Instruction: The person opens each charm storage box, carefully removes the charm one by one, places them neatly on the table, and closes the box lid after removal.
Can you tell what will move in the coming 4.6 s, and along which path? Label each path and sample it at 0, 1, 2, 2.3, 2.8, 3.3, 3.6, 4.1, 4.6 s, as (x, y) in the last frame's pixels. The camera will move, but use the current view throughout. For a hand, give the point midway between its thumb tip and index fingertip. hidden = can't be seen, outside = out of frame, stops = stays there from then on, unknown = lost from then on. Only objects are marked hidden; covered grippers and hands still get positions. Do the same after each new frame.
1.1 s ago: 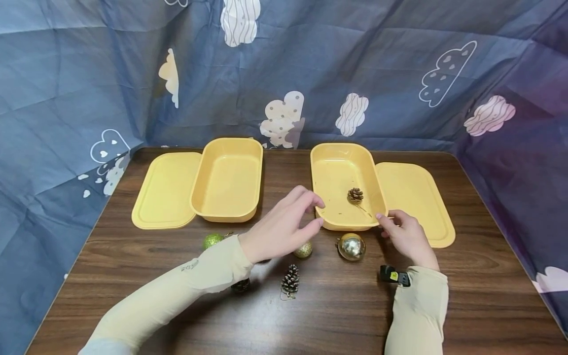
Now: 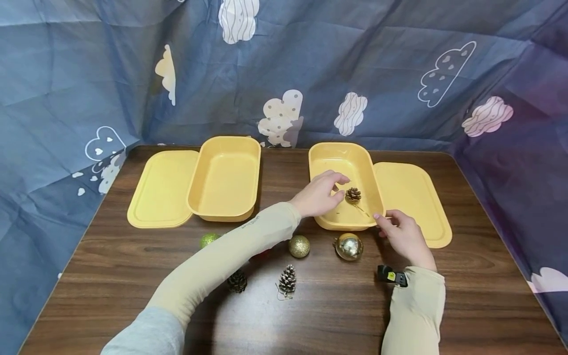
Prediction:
brown pine cone ornament: (353, 195) (356, 195) (356, 200) (354, 202) (353, 203) (351, 201) (349, 194) (345, 184) (336, 175)
left hand: (355, 187) (364, 192) (364, 204) (364, 204) (362, 205) (361, 203) (361, 198) (358, 186) (350, 175)

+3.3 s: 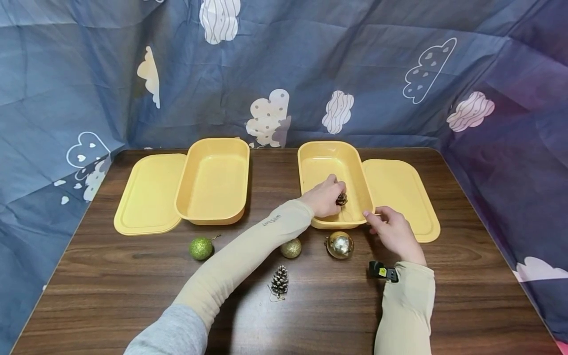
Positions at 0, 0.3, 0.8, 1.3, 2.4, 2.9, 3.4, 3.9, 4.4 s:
brown pine cone ornament: (341, 199) (338, 192) (333, 183) (324, 173) (321, 183) (318, 192) (319, 209) (317, 225) (316, 245)
left hand: (350, 201) (350, 196) (346, 184) (338, 173) (334, 182) (331, 192) (330, 210) (328, 226) (327, 248)

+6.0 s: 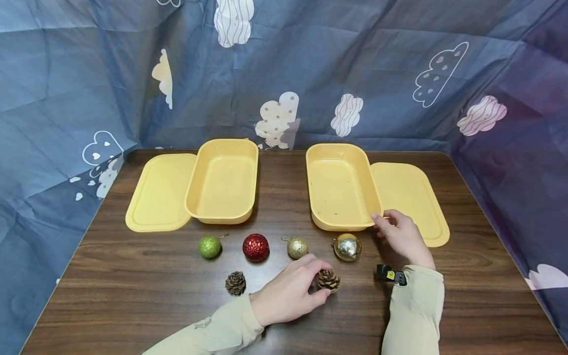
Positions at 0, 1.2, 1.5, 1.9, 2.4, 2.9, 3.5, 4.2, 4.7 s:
brown pine cone ornament: (328, 281) (332, 291) (332, 293) (332, 295) (332, 291) (335, 294) (333, 298) stops
left hand: (340, 280) (342, 291) (342, 295) (341, 295) (339, 291) (339, 290) (346, 301) stops

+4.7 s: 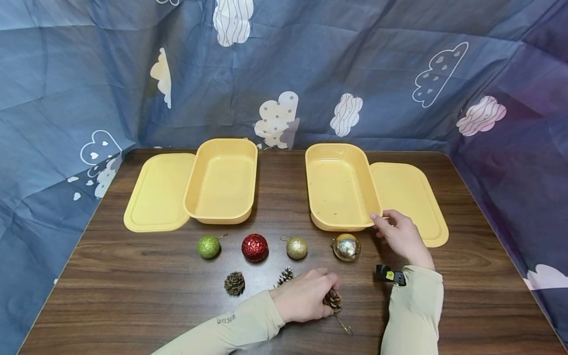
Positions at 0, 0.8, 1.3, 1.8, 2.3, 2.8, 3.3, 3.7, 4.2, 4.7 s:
left hand: (343, 302) (342, 305) (344, 303) (343, 274) (329, 233) (323, 209) (320, 208) (328, 211) (418, 253) (408, 238)
right hand: (383, 215) (384, 215) (385, 214) (405, 212) (462, 232) (455, 233) (452, 238) (454, 245) (456, 238) (456, 241)

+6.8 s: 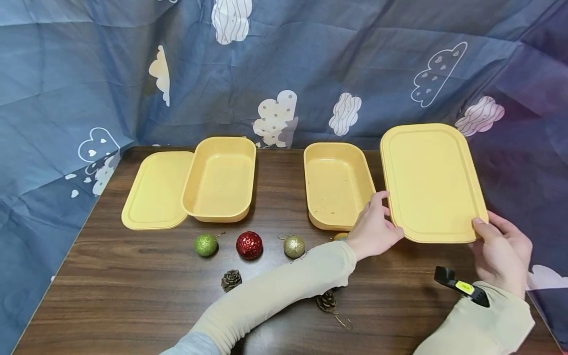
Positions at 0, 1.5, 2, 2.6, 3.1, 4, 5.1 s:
yellow plastic box lid: (433, 182) (361, 165) (345, 173) (341, 181) stops
left hand: (403, 210) (337, 185) (323, 188) (320, 191) (322, 194) (322, 187) (322, 189)

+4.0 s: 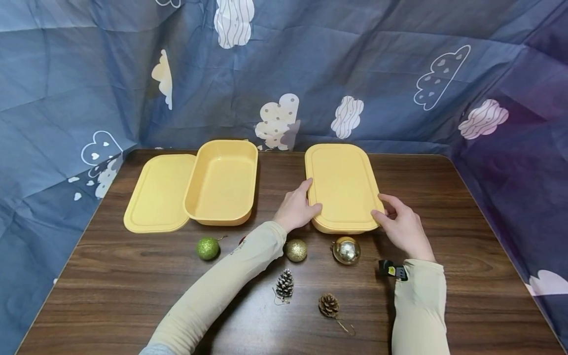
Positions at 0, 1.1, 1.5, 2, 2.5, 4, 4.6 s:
left hand: (324, 190) (324, 192) (280, 192) (168, 200) (137, 212) (133, 224) (135, 221)
right hand: (385, 202) (384, 202) (384, 203) (341, 199) (201, 248) (175, 241) (168, 235)

